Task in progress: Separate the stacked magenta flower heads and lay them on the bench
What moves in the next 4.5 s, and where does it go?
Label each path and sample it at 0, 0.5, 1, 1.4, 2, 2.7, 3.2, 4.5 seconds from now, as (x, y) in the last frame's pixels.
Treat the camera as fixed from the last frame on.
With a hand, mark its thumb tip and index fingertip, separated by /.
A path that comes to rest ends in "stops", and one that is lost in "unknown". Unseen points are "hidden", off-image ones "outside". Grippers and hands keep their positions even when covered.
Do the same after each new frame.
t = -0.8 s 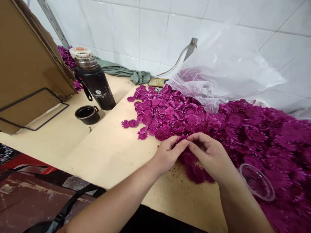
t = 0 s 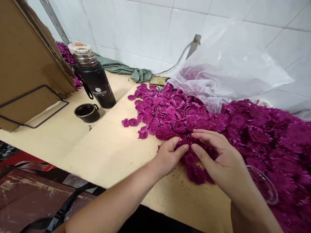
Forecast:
stack of magenta flower heads: (185, 144) (182, 145) (188, 149) (183, 144) (192, 149) (184, 147) (188, 152) (189, 149)
left hand: (193, 145)/(185, 151) (190, 137)/(180, 151) (198, 150)/(192, 154) (195, 140)/(180, 152) (196, 151)/(192, 154) (194, 142)/(179, 152) (199, 152)/(191, 152) (197, 147)/(191, 153)
right hand: (194, 144)/(191, 137) (185, 145)/(181, 142) (223, 121)/(228, 114) (183, 149)/(181, 145) (215, 127)/(212, 131) (187, 149)/(183, 149) (233, 119)/(236, 115) (218, 127)/(217, 131)

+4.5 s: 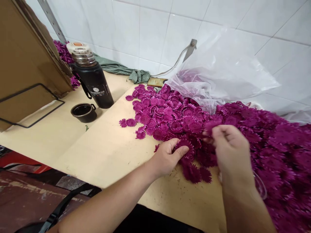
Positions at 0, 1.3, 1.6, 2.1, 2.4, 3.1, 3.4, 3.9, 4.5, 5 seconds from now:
stack of magenta flower heads: (185, 148) (185, 145) (185, 146) (178, 144) (185, 146) (181, 143) (179, 144) (181, 144) (177, 144) (182, 144)
left hand: (192, 147)/(187, 152) (191, 146)/(186, 151) (192, 146)/(186, 150) (186, 140)/(175, 150) (193, 149)/(183, 153) (189, 143)/(175, 152) (191, 141)/(173, 153) (191, 143)/(183, 151) (189, 139)/(176, 150) (185, 143)/(178, 150)

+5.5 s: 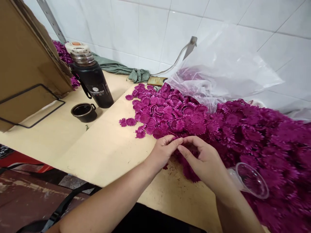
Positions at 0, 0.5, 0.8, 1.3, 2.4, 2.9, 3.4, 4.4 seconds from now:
stack of magenta flower heads: (177, 142) (184, 141) (180, 140) (185, 139) (186, 142) hidden hidden hidden
left hand: (188, 138)/(174, 148) (188, 142)/(179, 150) (183, 140)/(178, 147) (179, 139)/(179, 141) (190, 146)/(190, 138) (167, 127)/(167, 131) (183, 145)/(189, 143) (165, 141)/(170, 133)
right hand: (182, 146)/(180, 144) (191, 137)/(189, 141) (215, 127)/(216, 130) (191, 142)/(195, 135) (185, 138)/(191, 153) (184, 153)/(181, 154) (198, 150)/(200, 163) (198, 163)/(193, 164)

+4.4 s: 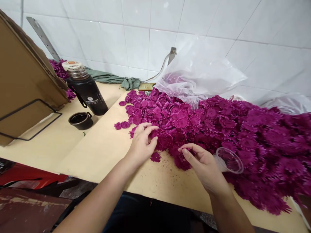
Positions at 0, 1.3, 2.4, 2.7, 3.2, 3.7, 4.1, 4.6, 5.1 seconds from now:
small clump of magenta flower heads: hidden (170, 154) (168, 151) (168, 153) (161, 164) (206, 135) (185, 141) (172, 148) hidden
left hand: (155, 137)/(158, 130) (169, 151)/(169, 155) (167, 154)/(167, 152) (167, 154)/(166, 144) (150, 140)/(149, 145) (140, 140)/(145, 134) (161, 144)/(167, 144) (174, 151)/(175, 154) (139, 134)/(142, 127)
right hand: (180, 149)/(178, 152) (169, 150)/(174, 148) (166, 153)/(168, 150) (166, 150)/(170, 154) (159, 160)/(162, 162) (199, 137)/(202, 131) (182, 142)/(184, 136) (170, 144)/(174, 146) (211, 113)/(212, 109)

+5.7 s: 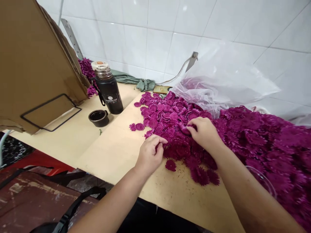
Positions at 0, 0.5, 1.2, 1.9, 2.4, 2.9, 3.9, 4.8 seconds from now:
stack of magenta flower heads: (187, 130) (186, 129) (185, 135) (183, 135) (182, 136) (181, 138) (186, 144) (185, 139)
left hand: (159, 144)/(167, 144) (175, 132)/(180, 136) (186, 131)/(182, 134) (187, 127)/(183, 134) (187, 131)/(180, 135) (186, 135)/(184, 135) (193, 144)/(189, 146) (190, 142)/(186, 146)
right hand: (188, 126)/(187, 129) (191, 127)/(190, 128) (199, 137)/(191, 131) (193, 135)/(191, 130) (237, 197)/(240, 195) unknown

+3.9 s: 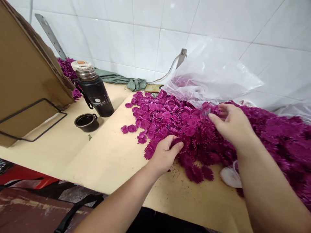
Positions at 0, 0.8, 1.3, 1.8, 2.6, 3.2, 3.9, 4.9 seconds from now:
left hand: (186, 143)/(182, 146) (183, 141)/(179, 146) (184, 137)/(173, 147) (182, 135)/(170, 146) (182, 140)/(174, 148) (187, 138)/(173, 149) (184, 141)/(177, 147) (185, 141)/(174, 148)
right hand: (209, 114)/(211, 109) (187, 130)/(182, 134) (186, 132)/(186, 136) (186, 134)/(186, 130) unknown

